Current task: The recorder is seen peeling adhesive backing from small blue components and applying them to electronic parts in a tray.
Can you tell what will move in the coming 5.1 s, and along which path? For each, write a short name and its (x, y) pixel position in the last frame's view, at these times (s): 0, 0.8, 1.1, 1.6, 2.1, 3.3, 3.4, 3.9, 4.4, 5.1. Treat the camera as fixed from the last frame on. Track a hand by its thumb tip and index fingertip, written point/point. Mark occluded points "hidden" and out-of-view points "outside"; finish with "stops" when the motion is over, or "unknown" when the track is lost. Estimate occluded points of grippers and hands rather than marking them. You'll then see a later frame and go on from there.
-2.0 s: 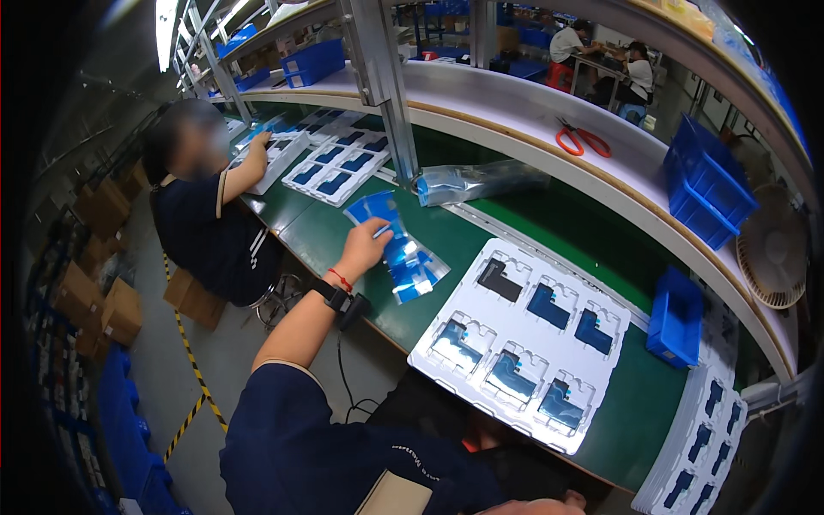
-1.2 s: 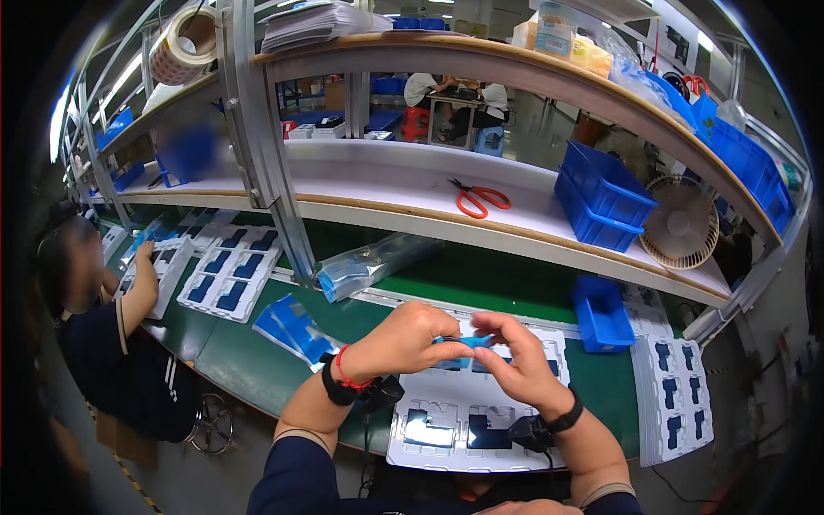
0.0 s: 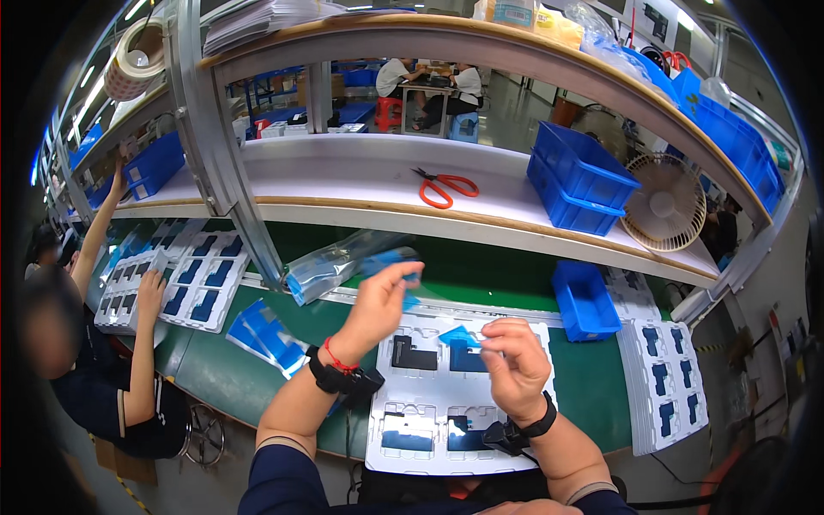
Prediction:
clear backing strip with blue films: (393, 273) (412, 300) (426, 282) (404, 281) (340, 241) (352, 247) (351, 247) (356, 248) (360, 249) (367, 251)
blue adhesive film piece: (460, 337) (444, 334) (461, 324) (455, 327) (436, 348) (423, 354) stops
left hand: (405, 285)/(422, 270) (437, 336)/(428, 331) (448, 322)/(438, 317) (435, 308)/(429, 301) (379, 264)/(376, 254) (392, 274)/(385, 267) (392, 274)/(386, 268) (395, 276)/(388, 269) (396, 278)/(389, 271) (399, 282)/(393, 274)
right hand: (475, 354)/(479, 348) (456, 339)/(462, 324) (478, 328)/(482, 323) (481, 329)/(487, 330) (460, 345)/(465, 349) (445, 355)/(450, 358) stops

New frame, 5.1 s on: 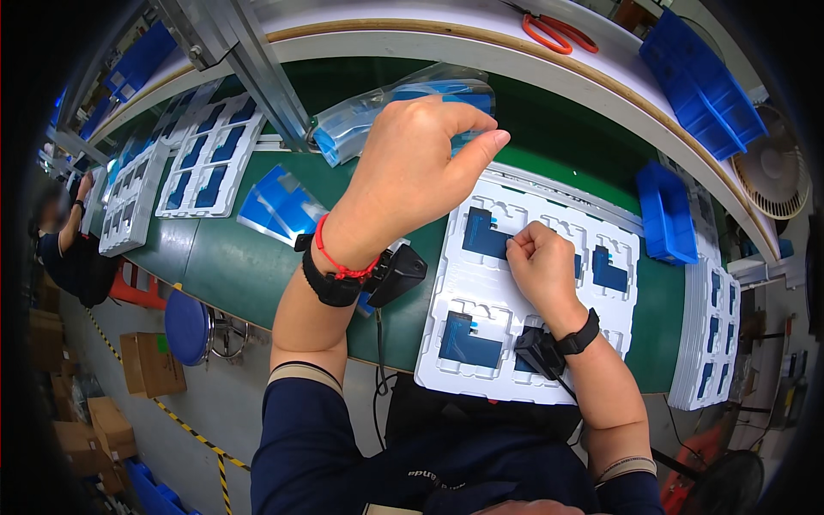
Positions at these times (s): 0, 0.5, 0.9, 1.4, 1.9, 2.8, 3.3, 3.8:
right hand: (515, 244)/(518, 247) (504, 258)/(507, 253) (521, 238)/(526, 243) (518, 240)/(523, 245) (516, 242)/(520, 247) (515, 250)/(518, 248) (521, 241)/(525, 248) (518, 243)/(521, 248)

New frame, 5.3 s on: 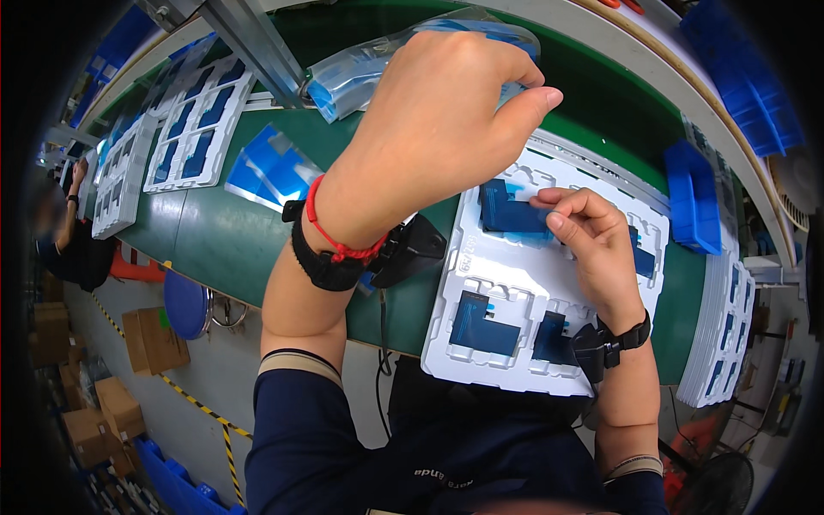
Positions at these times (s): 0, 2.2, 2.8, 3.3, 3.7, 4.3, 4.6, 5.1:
clear backing strip with blue films: (476, 27) (466, 34) (463, 35) (569, 146) (589, 179) (541, 128) (543, 102) (582, 141)
blue adhesive film piece: hidden hidden hidden hidden hidden (604, 190) (648, 199) (607, 209)
left hand: (543, 102)/(524, 86) (532, 106)/(509, 88) (531, 104)/(507, 89) (559, 176)/(596, 93) (561, 209)/(615, 129) (577, 192)/(543, 192) (575, 174)/(547, 156) (579, 197)/(556, 185)
right hand: (550, 219)/(554, 219) (545, 212)/(548, 220) (538, 217)/(544, 215) (584, 202)/(618, 160) (590, 207)/(613, 185) (632, 200)/(632, 193) (643, 198)/(666, 174) (617, 217)/(622, 215)

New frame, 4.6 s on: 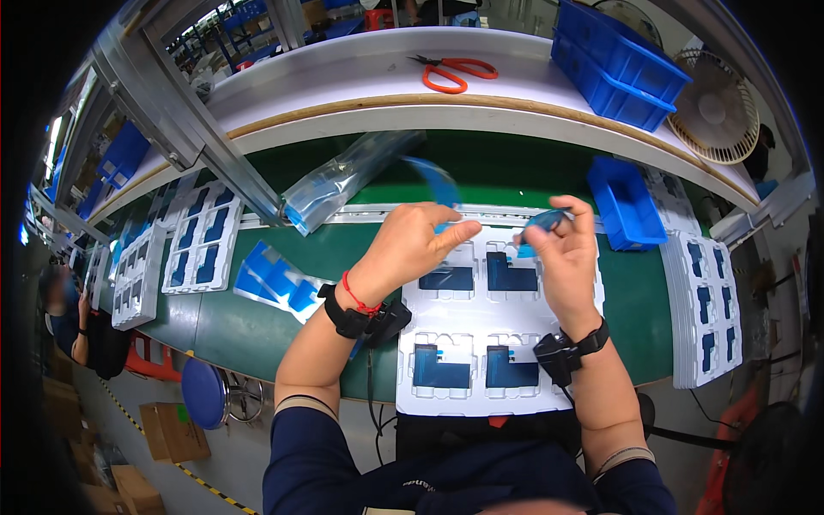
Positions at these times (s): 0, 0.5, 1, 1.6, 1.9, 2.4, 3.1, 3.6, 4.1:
clear backing strip with blue films: (440, 187) (472, 206) (415, 165) (511, 252) (474, 207) (451, 214) (440, 201) (440, 202) (456, 206)
white tray of six parts: (498, 317) (498, 317) (498, 317) (498, 317) (502, 316) (506, 306) (701, 308) (700, 304) (702, 301)
blue adhesive film piece: (447, 278) (447, 278) (447, 278) (447, 276) (447, 275) (440, 269) (672, 265) (685, 257) (684, 251)
blue adhesive film piece: (542, 228) (508, 250) (509, 316) (518, 284) (477, 234) (460, 235) (448, 227) (446, 229) (461, 238)
left hand: (476, 233)/(458, 227) (480, 250)/(464, 247) (445, 203)/(437, 194) (499, 301)/(503, 289) (467, 256)/(466, 253) (448, 244)/(443, 244) (435, 232)/(424, 241) (436, 238)/(427, 243) (451, 247)/(443, 249)
right hand: (536, 230)/(553, 201) (518, 253)/(523, 250) (539, 344)/(546, 326) (534, 316)/(546, 292) (593, 325)/(604, 317) (597, 321)/(598, 305) (723, 382)/(728, 370) (710, 367)/(711, 365) (709, 359)/(715, 365)

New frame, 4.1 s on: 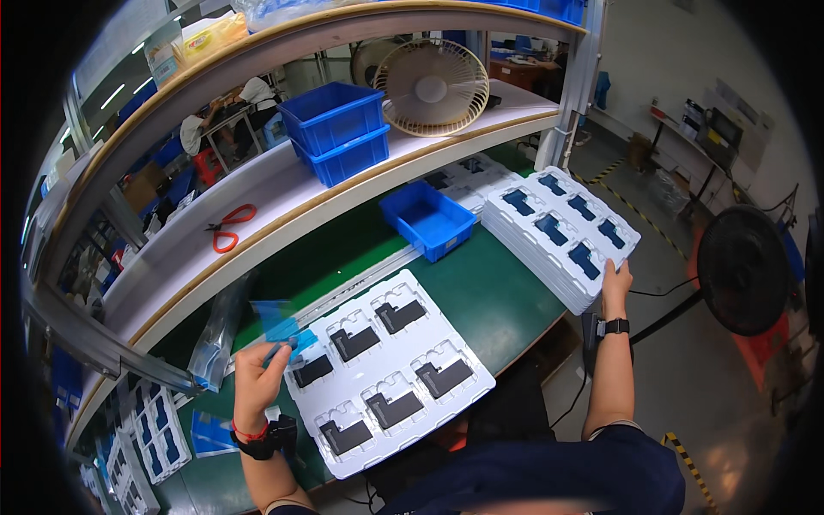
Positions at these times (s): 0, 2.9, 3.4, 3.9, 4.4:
clear backing strip with blue films: (276, 321) (286, 316) (286, 320) (317, 328) (365, 364)
blue adhesive film piece: (297, 339) (408, 313) (409, 313) (393, 317) (393, 317)
left hand: (287, 351)/(288, 354) (309, 346)/(309, 336) (309, 347)/(309, 337) (324, 359)/(332, 333) (369, 382)/(362, 330)
right hand: (608, 260)/(620, 258) (419, 303)/(424, 301) (421, 303)/(427, 302) (406, 321)/(406, 299) (385, 376)/(377, 352)

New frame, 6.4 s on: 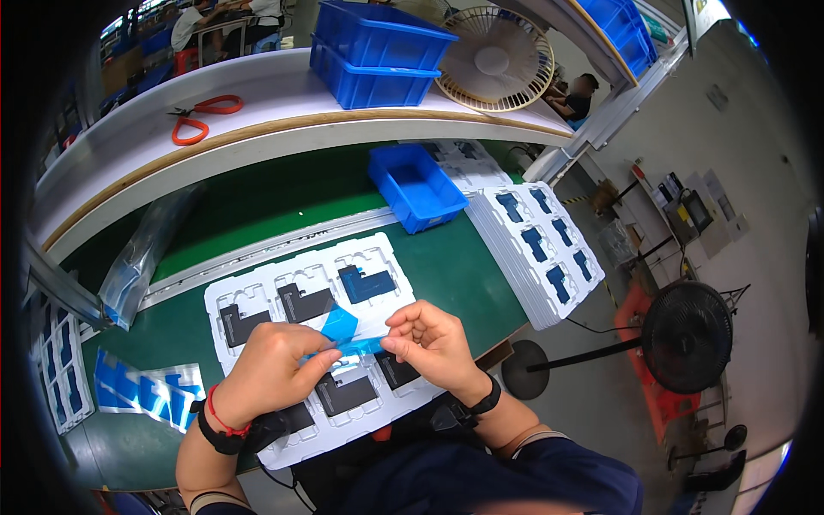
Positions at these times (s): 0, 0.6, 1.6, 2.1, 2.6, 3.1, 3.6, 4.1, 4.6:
clear backing strip with blue films: (340, 340) (304, 325) (236, 365) (239, 369) (240, 367) (241, 367) (273, 305) (299, 307) (243, 295)
blue adhesive film piece: (363, 346) (398, 326) (411, 364) (411, 364) (411, 364) (407, 366) (392, 373) stops
blue adhesive film piece: (339, 323) (296, 284) (231, 295) (231, 296) (231, 294) (228, 294) (274, 269) (303, 295) (332, 240)
left hand: (334, 358)/(325, 357) (294, 335)/(300, 311) (227, 318)/(226, 293) (227, 317)/(227, 294) (225, 317)/(225, 294) (223, 318)/(222, 294) (274, 301)/(259, 242) (293, 318)/(300, 249) (245, 275)/(246, 244)
right hand: (386, 342)/(389, 335) (426, 327)/(430, 328) (429, 352)/(437, 354) (428, 353)/(437, 354) (430, 355)/(437, 356) (427, 360)/(432, 352) (375, 326)/(384, 309) (310, 312)/(306, 294) (362, 244)/(356, 248)

